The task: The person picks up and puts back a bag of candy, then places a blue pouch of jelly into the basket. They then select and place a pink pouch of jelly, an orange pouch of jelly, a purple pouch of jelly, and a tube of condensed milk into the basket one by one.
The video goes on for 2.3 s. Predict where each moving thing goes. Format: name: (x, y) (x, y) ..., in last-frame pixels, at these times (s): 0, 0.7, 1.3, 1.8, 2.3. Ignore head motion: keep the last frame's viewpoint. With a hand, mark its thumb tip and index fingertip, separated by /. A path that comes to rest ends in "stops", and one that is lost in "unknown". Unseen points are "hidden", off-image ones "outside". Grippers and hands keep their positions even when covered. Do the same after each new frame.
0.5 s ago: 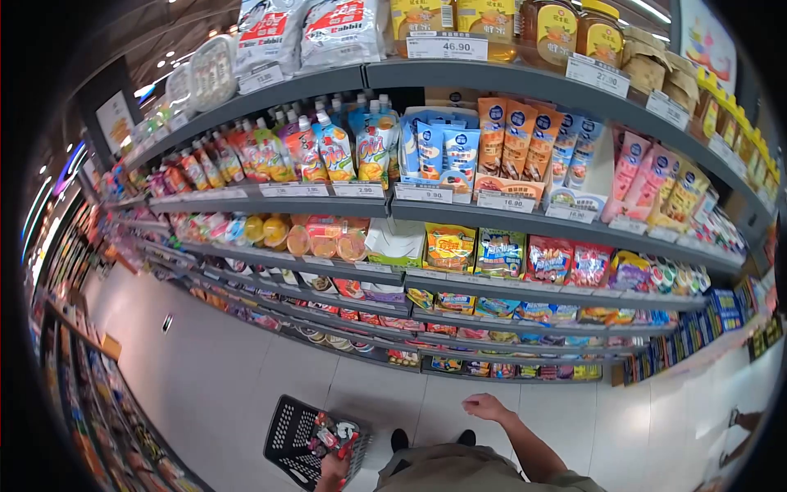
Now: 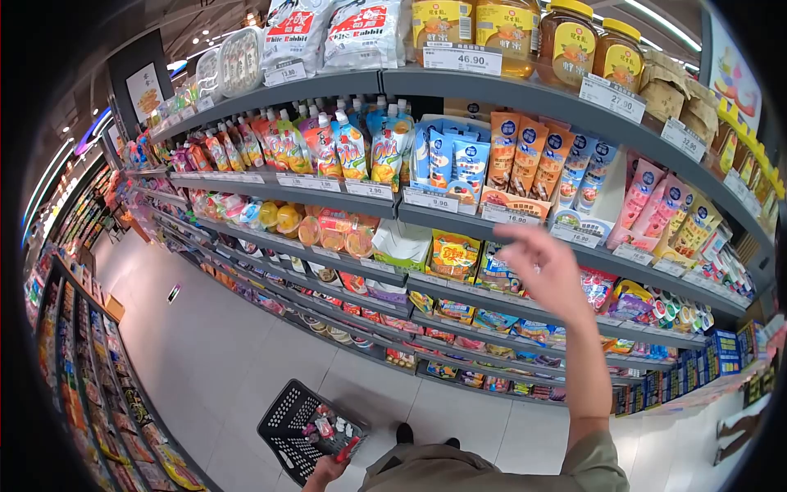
blue tube of condensed milk: (469, 171) (476, 171) (507, 162) (457, 362) (453, 343)
left hand: (349, 458)/(343, 460) (344, 401)/(341, 409) (394, 371)/(401, 382) (400, 372)/(430, 364) (434, 378)/(433, 342)
right hand: (503, 257)/(500, 236) (466, 162)/(475, 148) (514, 162)/(513, 150) (474, 334)/(457, 320) (466, 332)/(453, 327)

